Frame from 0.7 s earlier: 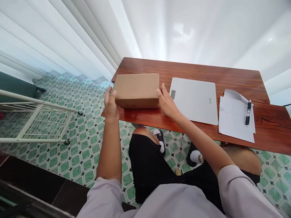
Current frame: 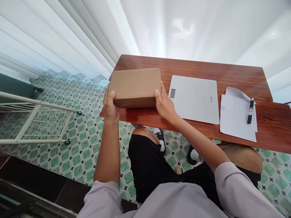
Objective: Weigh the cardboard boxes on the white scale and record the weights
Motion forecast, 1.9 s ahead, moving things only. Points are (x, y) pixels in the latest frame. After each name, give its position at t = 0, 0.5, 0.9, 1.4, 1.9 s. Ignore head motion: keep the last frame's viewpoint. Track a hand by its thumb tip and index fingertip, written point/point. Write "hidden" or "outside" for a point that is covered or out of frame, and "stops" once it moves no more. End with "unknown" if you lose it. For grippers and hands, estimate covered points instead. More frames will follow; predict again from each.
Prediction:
brown cardboard box: (135, 87) (181, 67) (207, 81) (205, 88) (203, 91)
left hand: (115, 91)/(115, 81) (155, 73)/(153, 58) (184, 83)/(183, 70) (184, 91)/(181, 78) (182, 93)/(178, 81)
right hand: (156, 91)/(159, 80) (217, 76)/(215, 63) (241, 91)/(234, 81) (235, 98)/(229, 89) (232, 101)/(229, 91)

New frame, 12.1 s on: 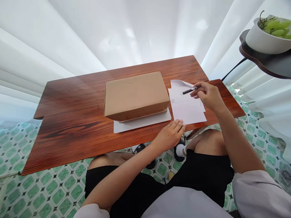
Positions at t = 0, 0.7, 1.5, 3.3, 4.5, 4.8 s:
brown cardboard box: (136, 96) (136, 96) (136, 96) (139, 96) (118, 92) (55, 104)
black and silver pen: (192, 90) (190, 97) (190, 95) hidden (187, 103) (187, 103)
left hand: (181, 135)/(185, 125) (179, 133)/(184, 125) (179, 133)/(184, 125) (106, 105)/(108, 95) (75, 109)/(82, 95) outside
right hand: (196, 92)/(193, 89) (172, 98)/(178, 102) (172, 96)/(178, 102) (164, 90)/(163, 81) (150, 89)/(147, 74) (86, 89)/(92, 72)

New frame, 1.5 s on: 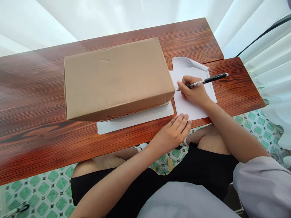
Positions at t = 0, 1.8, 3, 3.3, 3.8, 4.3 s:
brown cardboard box: (117, 79) (125, 83) (80, 76) outside outside outside
black and silver pen: (204, 82) hidden (195, 92) stops
left hand: (184, 131)/(190, 122) (63, 101)/(70, 80) outside/(3, 83) unknown
right hand: (176, 82)/(184, 90) (168, 73)/(164, 56) (141, 70)/(134, 39) outside/(3, 25) (10, 109)/(34, 83) (6, 119)/(38, 87)

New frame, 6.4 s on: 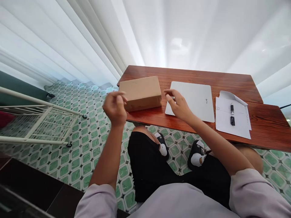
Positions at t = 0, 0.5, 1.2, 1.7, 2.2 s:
brown cardboard box: (140, 93) (139, 93) (155, 76) (201, 84) (201, 92)
left hand: (118, 95)/(123, 95) (119, 95)/(124, 94) (127, 78)/(134, 77) (177, 82)/(180, 83) (181, 89)/(183, 90)
right hand: (168, 95)/(164, 93) (156, 91)/(157, 87) (179, 77)/(177, 70) (229, 88)/(221, 84) (225, 97)/(217, 94)

